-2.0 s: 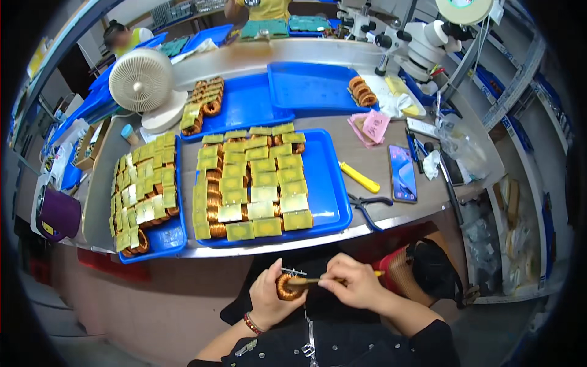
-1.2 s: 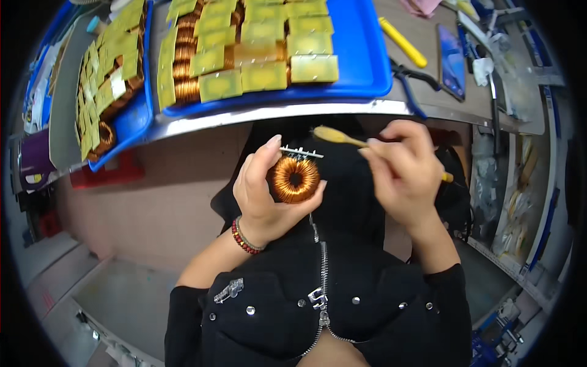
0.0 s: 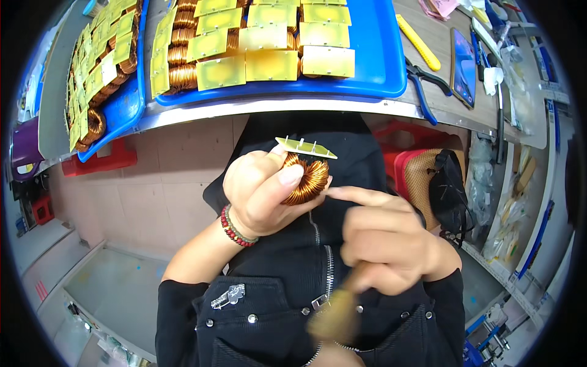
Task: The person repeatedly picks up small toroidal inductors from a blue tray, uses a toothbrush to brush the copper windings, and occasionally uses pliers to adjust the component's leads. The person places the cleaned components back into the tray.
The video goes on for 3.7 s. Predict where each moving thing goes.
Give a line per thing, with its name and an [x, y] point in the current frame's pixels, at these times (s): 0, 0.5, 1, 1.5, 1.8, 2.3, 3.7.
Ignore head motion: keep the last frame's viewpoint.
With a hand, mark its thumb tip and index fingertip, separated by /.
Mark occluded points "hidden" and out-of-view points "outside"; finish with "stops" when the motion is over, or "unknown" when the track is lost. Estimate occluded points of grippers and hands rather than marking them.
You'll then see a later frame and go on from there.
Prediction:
yellow-handled toothbrush: [350, 289] [298, 255] [345, 181] [390, 132] [413, 133] [393, 167] [455, 191]
copper toroidal inductor with yellow base: [304, 175] [291, 159] [287, 163] [293, 174] [292, 179] [284, 153] [317, 146]
left hand: [328, 182]/[302, 167] [309, 162]/[281, 143] [308, 166]/[266, 145] [321, 180]/[274, 147] [324, 196]/[261, 132] [291, 160]/[261, 103] [320, 166]/[342, 167]
right hand: [345, 287]/[358, 255] [294, 266]/[318, 242] [326, 201]/[344, 176] [391, 136]/[396, 130] [423, 137]/[417, 128] [403, 172]/[403, 158] [390, 214]/[402, 137]

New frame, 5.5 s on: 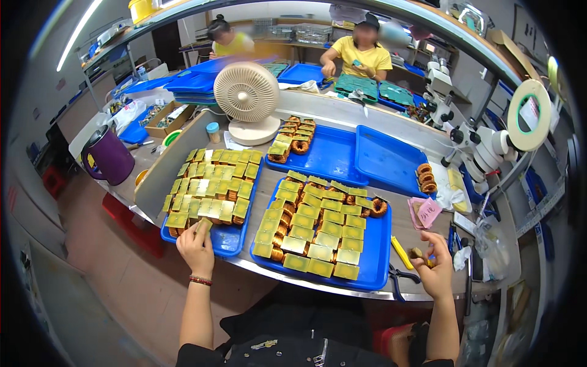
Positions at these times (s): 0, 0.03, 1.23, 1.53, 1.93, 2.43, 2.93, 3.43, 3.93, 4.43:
yellow-handled toothbrush: [421, 257] [422, 260] [354, 343] [355, 340] [349, 343] [343, 350] [393, 302] [429, 292] [427, 290] [447, 295]
copper toroidal inductor with yellow base: [202, 228] [202, 227] [335, 323] [338, 322] [347, 309] [330, 315] [339, 229] [301, 149] [304, 149] [293, 154]
left hand: [207, 236]/[204, 224] [206, 236]/[201, 222] [333, 323]/[317, 282] [335, 321]/[323, 287] [346, 330]/[350, 288] [319, 316]/[348, 283] [335, 249]/[340, 221] [297, 159]/[300, 145] [297, 157]/[305, 122] [203, 171]/[179, 141]
right hand: [412, 263]/[421, 234] [413, 266]/[422, 238] [324, 348]/[350, 312] [326, 343]/[350, 309] [340, 321]/[347, 314] [341, 329]/[338, 321] [368, 285]/[390, 269] [415, 277]/[425, 269] [413, 279]/[428, 266] [428, 285]/[440, 274]

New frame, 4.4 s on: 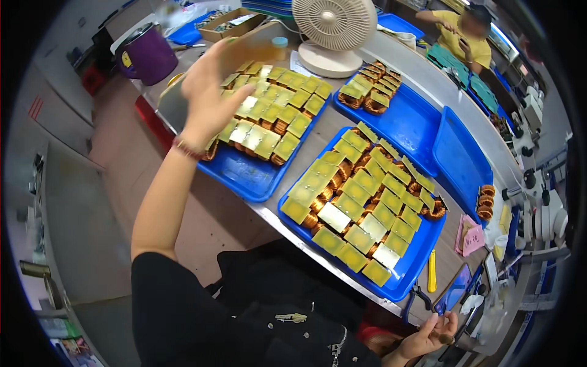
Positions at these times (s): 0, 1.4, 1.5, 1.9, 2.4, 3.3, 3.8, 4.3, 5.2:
yellow-handled toothbrush: [444, 338] [380, 319] [380, 341] [364, 351] [351, 342] [362, 351] [391, 329] [385, 322] [395, 335]
copper toroidal inductor with yellow base: hidden [336, 312] [342, 318] [349, 323] [348, 318] [345, 324] [344, 317] stops
left hand: [251, 85]/[228, 40] [331, 321]/[335, 305] [338, 326]/[343, 311] [346, 330]/[357, 293] [347, 314]/[356, 292] [343, 304]/[360, 297] [332, 310]/[349, 295] [331, 297]/[353, 293] [331, 323]/[358, 283]
right hand: [436, 317]/[451, 313] [374, 332]/[384, 330] [354, 342]/[383, 326] [323, 338]/[376, 320] [329, 328]/[379, 311] [318, 338]/[372, 315] [380, 332]/[388, 335] [384, 324]/[389, 327] [395, 340]/[401, 330]

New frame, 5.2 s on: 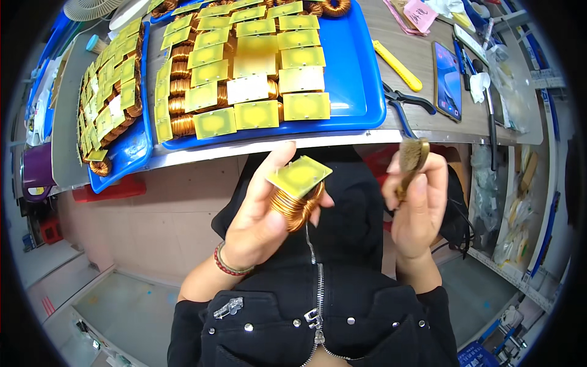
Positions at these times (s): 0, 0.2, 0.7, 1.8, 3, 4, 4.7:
yellow-handled toothbrush: [408, 174] [375, 217] [391, 183] [371, 212] [381, 178] [365, 17] [356, 15]
copper toroidal inductor with yellow base: [298, 195] [303, 200] [306, 200] [308, 198] [310, 180] [351, 20] [340, 14]
left hand: [280, 223]/[290, 141] [329, 230]/[273, 149] [326, 211]/[287, 156] [341, 217]/[271, 132] [287, 151]/[330, 161] [180, 161]/[151, 135] [126, 157]/[98, 169]
right hand: [414, 182]/[412, 163] [370, 221]/[388, 215] [396, 189]/[407, 197] [386, 207]/[398, 209] [386, 186]/[401, 183] [355, 26]/[354, 4] [359, 22]/outside

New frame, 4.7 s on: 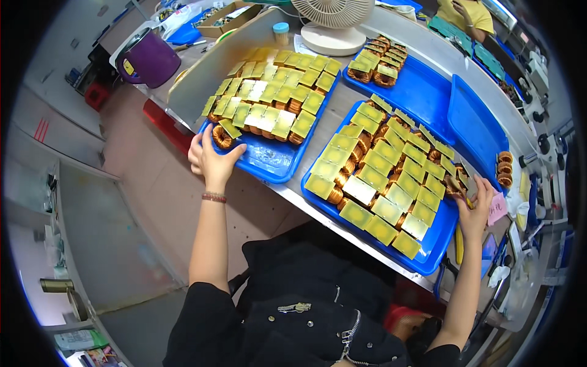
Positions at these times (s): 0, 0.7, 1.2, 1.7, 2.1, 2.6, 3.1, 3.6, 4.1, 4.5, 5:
yellow-handled toothbrush: [461, 192] [393, 280] [401, 330] [381, 332] [416, 308] [396, 316] [417, 298] [389, 333] [398, 326] [384, 341] [409, 319]
copper toroidal inductor with yellow base: [225, 135] [351, 276] [372, 301] [384, 301] [381, 294] [377, 299] [380, 289] [388, 299] [387, 306] [381, 304] [388, 304]
left hand: [241, 147]/[210, 129] [336, 300]/[353, 245] [363, 295]/[381, 278] [375, 289]/[387, 265] [374, 276]/[392, 268] [372, 274]/[391, 273] [369, 264]/[394, 266] [379, 311]/[397, 259] [373, 307]/[413, 274] [372, 307]/[396, 276] [385, 325]/[394, 255]
right hand: [459, 196]/[476, 175] [396, 285]/[403, 285] [367, 324]/[414, 290] [364, 311]/[396, 298] [405, 321]/[433, 302] [398, 317]/[403, 319] [414, 302]/[421, 304] [394, 331]/[399, 334] [406, 328]/[415, 330] [384, 344]/[390, 346] [405, 324]/[418, 325]

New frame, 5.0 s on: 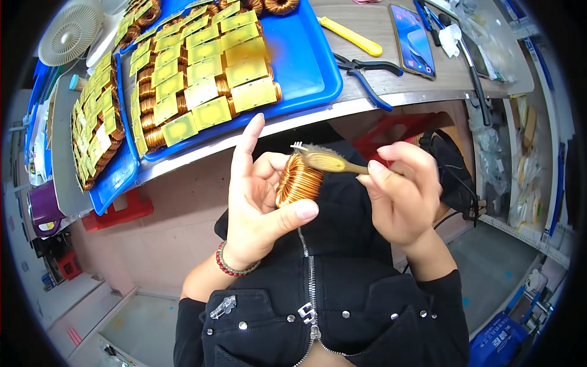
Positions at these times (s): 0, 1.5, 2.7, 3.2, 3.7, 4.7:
yellow-handled toothbrush: [358, 169] [311, 9] [428, 203] [423, 217] [411, 202] [336, 155]
copper toroidal inductor with yellow base: [299, 178] [298, 14] [279, 13] stops
copper toroidal inductor with yellow base: hidden [93, 181] [93, 181] [93, 181] [93, 179] [162, 185]
left hand: [316, 208]/[258, 120] [178, 151]/[129, 120] [121, 191]/[103, 196] [119, 192]/[104, 194] [107, 185]/[88, 191] [170, 202]/[113, 191]
right hand: [364, 178]/[376, 168] [305, 31]/[300, 3] [451, 302]/[438, 301] [457, 294]/[444, 297] [469, 260]/[456, 256] [335, 151]/[353, 132]

